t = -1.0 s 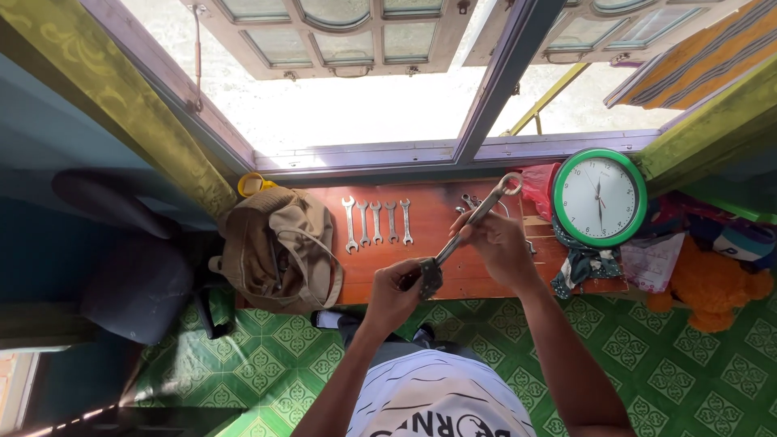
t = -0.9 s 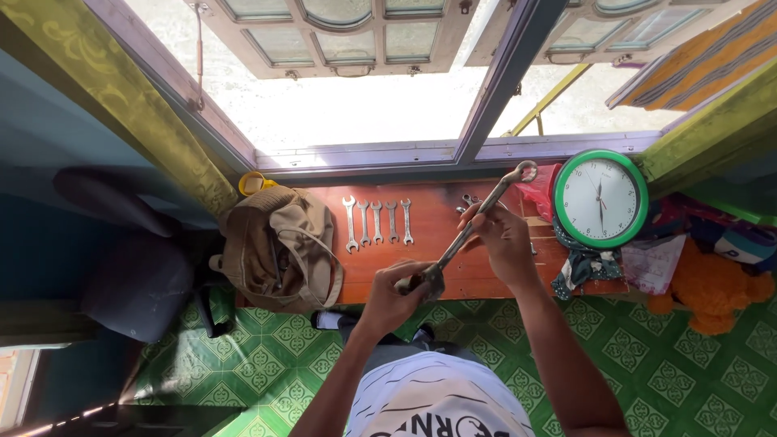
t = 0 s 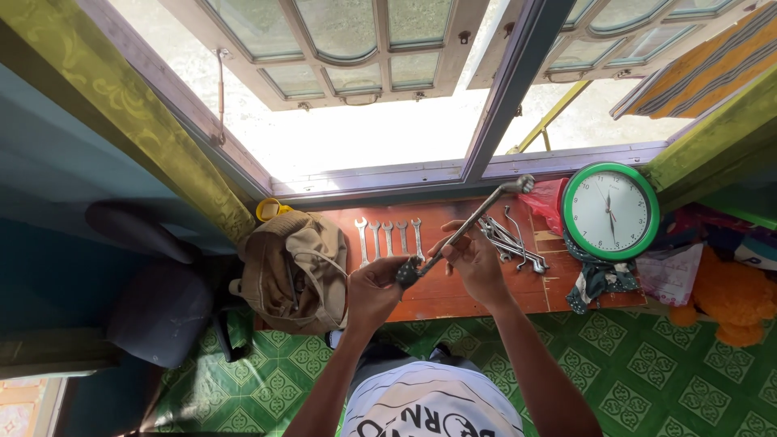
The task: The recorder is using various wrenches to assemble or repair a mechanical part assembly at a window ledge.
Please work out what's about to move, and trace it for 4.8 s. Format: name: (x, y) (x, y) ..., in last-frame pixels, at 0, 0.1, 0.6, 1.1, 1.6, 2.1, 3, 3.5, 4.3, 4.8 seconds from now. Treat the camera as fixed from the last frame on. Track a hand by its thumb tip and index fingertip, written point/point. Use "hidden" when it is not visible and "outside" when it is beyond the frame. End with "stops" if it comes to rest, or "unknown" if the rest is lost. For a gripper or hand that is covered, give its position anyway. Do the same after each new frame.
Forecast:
long silver ring wrench: (467, 225) (466, 223) (457, 218) (451, 215) (437, 229) (445, 242) (452, 249) (439, 262) (435, 251) (417, 277)
small dark polka-dot rag: (408, 274) (412, 281) (416, 299) (435, 285) (434, 280) (446, 263) (449, 255) (423, 250) (408, 253) (403, 233)
left hand: (410, 275)/(410, 258) (413, 281)/(410, 265) (407, 293)/(413, 281) (436, 281)/(436, 262) (423, 261)/(403, 261) (445, 258)/(448, 243) (445, 245)/(438, 234) (420, 236)/(409, 215) (403, 234)/(405, 231) (404, 233)/(394, 227)
right hand: (444, 246)/(445, 228) (447, 244)/(446, 225) (443, 249)/(433, 230) (440, 243)/(436, 229) (440, 254)/(426, 248) (464, 261)/(451, 230) (466, 254)/(451, 270) (450, 272)/(436, 280) (446, 274)/(431, 285) (438, 284)/(444, 300)

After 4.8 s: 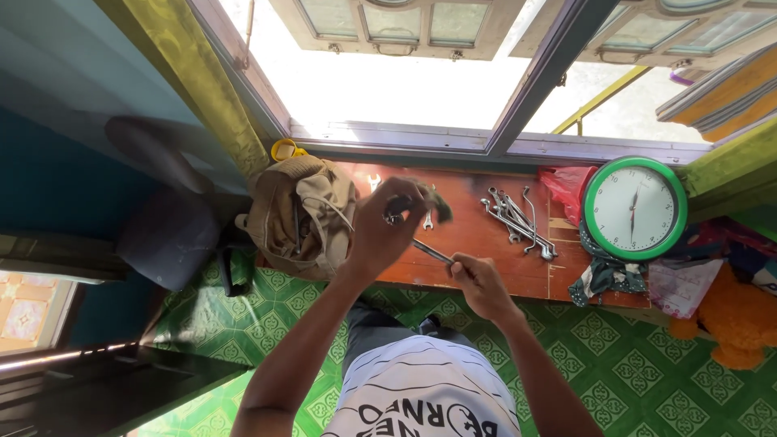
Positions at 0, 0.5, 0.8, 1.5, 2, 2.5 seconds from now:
long silver ring wrench: (430, 251) (459, 228) (460, 231) (452, 226) (450, 247) (426, 233)
small dark polka-dot rag: (427, 204) (412, 214) (422, 223) (408, 250) (427, 234) (400, 205)
left hand: (429, 204)/(419, 197) (386, 240)/(398, 222) (428, 246)/(435, 213) (428, 235)/(411, 232) (439, 227)/(410, 233) (394, 192)/(403, 197)
right hand: (451, 262)/(453, 279) (483, 238)/(485, 236) (482, 240)/(486, 234) (489, 226)/(488, 216) (469, 249)/(470, 273) (434, 244)/(433, 253)

